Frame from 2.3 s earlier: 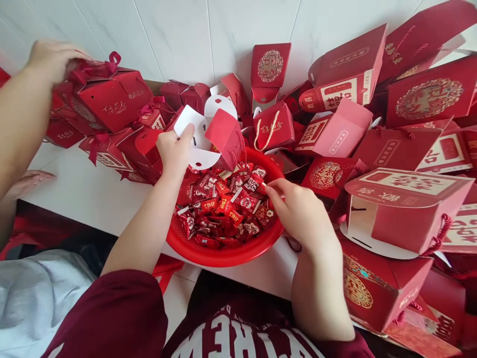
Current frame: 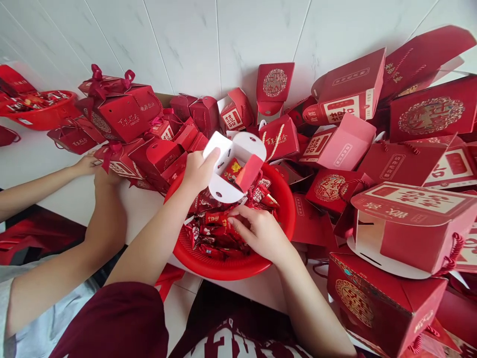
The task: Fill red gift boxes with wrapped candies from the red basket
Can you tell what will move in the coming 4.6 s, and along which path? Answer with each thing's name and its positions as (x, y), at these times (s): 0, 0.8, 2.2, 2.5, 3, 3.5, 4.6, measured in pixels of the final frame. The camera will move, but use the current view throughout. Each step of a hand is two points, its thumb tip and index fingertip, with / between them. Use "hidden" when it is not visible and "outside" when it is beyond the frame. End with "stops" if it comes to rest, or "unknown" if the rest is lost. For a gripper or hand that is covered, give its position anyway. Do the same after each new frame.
red gift box with white interior: (237, 167) (231, 151) (234, 155) (230, 151) (230, 155) (226, 150) (244, 211)
red candy packet with gold print: hidden hidden hidden (263, 206) (267, 197) (261, 192) (280, 170)
left hand: (220, 149)/(213, 166) (207, 138)/(208, 157) (212, 140)/(210, 159) (202, 136)/(206, 150) (205, 138)/(207, 151) (199, 135)/(201, 149) (235, 194)/(230, 193)
right hand: (233, 219)/(229, 220) (254, 208)/(252, 192) (263, 237)/(262, 228) (274, 209)/(271, 208) (286, 204)/(283, 200) (275, 203)/(266, 199) (292, 180)/(287, 172)

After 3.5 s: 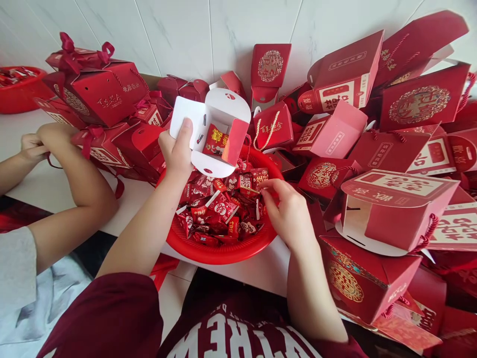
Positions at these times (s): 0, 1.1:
red gift box with white interior: (218, 136) (236, 199)
red candy packet with gold print: (253, 180) (273, 157)
left hand: (189, 118)/(192, 135) (227, 181)/(222, 182)
right hand: (267, 191)/(259, 187) (284, 167)/(279, 160)

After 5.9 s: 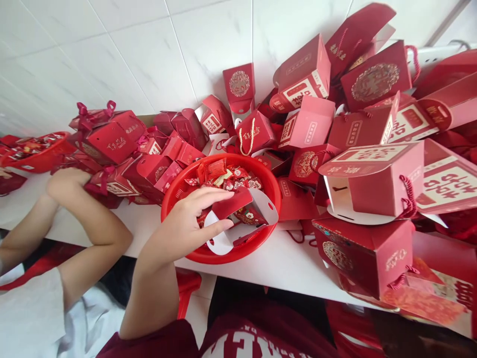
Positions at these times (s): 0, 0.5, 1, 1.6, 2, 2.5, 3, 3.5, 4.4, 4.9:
red gift box with white interior: (238, 216) (241, 218) (237, 211) (230, 214) (213, 179) (212, 165) (226, 176) (221, 171) (214, 166) (216, 168)
left hand: (231, 222)/(233, 197) (229, 215)/(236, 194) (225, 195)/(221, 213) (222, 199)/(214, 216) (189, 173)/(193, 183) (192, 161)/(191, 175) (206, 170)/(197, 186) (198, 166)/(194, 182) (192, 164)/(186, 180) (194, 164)/(187, 180)

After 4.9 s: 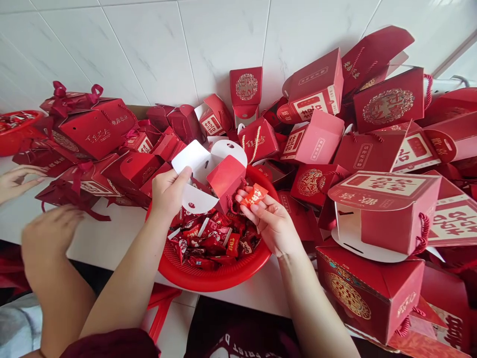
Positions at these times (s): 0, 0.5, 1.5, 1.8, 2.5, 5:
red gift box with white interior: (214, 176) (213, 176) (215, 178) (215, 180) (225, 197) (223, 191)
orange-red wrapped candy: (254, 196) (253, 213) (247, 211) (261, 201) hidden hidden
left hand: (189, 171)/(180, 188) (189, 170)/(183, 185) (192, 172)/(188, 186) (192, 173)/(186, 188) (208, 185)/(195, 200) (207, 187)/(207, 170)
right hand: (251, 204)/(248, 189) (236, 220)/(234, 217) (235, 214)/(235, 212) (254, 200)/(244, 204) (276, 205)/(254, 186) unknown

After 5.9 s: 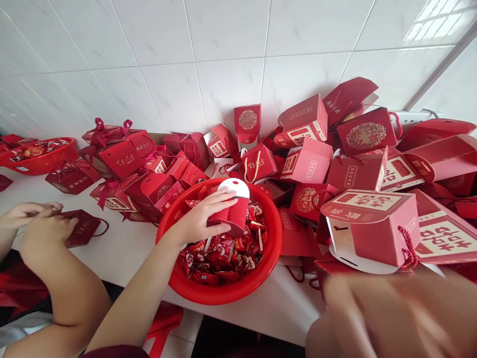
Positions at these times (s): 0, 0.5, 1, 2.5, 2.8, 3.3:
red gift box with white interior: (230, 210) (230, 209) (227, 217) (226, 215) (222, 199) (186, 145)
left hand: (231, 227)/(240, 201) (229, 218)/(221, 180) (228, 236)/(237, 206) (230, 240)/(249, 201) (223, 205)/(227, 171) (176, 130)/(182, 138)

